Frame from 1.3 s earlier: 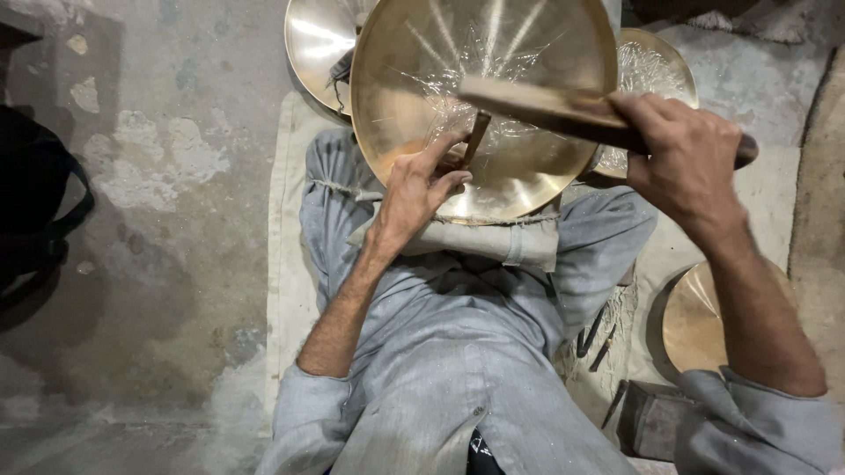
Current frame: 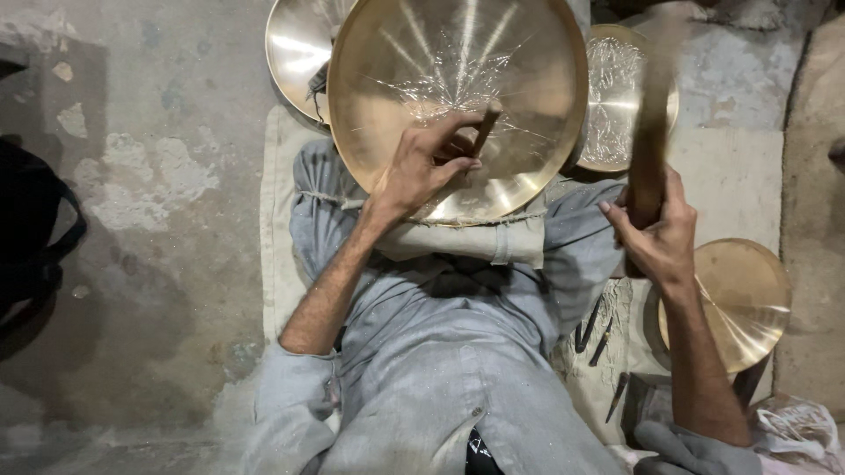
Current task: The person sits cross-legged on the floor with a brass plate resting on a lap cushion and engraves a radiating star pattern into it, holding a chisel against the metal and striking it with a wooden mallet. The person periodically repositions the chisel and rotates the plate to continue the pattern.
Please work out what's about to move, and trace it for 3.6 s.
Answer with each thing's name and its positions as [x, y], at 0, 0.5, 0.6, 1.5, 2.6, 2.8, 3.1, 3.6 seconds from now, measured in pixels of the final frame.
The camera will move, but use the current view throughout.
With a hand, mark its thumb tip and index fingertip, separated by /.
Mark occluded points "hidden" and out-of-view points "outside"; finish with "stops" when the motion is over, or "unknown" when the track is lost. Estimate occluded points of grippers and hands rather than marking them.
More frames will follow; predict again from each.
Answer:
small metal chisel: [483, 133] [492, 132] [491, 134] [502, 142] [505, 151] [507, 152] [507, 158] [513, 163]
long wooden stick mallet: [651, 142] [601, 129] [594, 128] [645, 153] [649, 167] [597, 161] [619, 175] [596, 185]
left hand: [478, 163]/[485, 116] [479, 160]/[494, 117] [477, 160]/[494, 117] [484, 168]/[506, 127] [482, 169]/[513, 133] [481, 172]/[515, 136] [473, 171]/[509, 140] [480, 175]/[513, 154]
right hand: [610, 203]/[644, 157] [605, 188]/[633, 138] [610, 177]/[634, 127] [627, 172]/[648, 127] [621, 194]/[640, 153] [621, 195]/[633, 163] [610, 201]/[622, 172] [606, 213]/[621, 179]

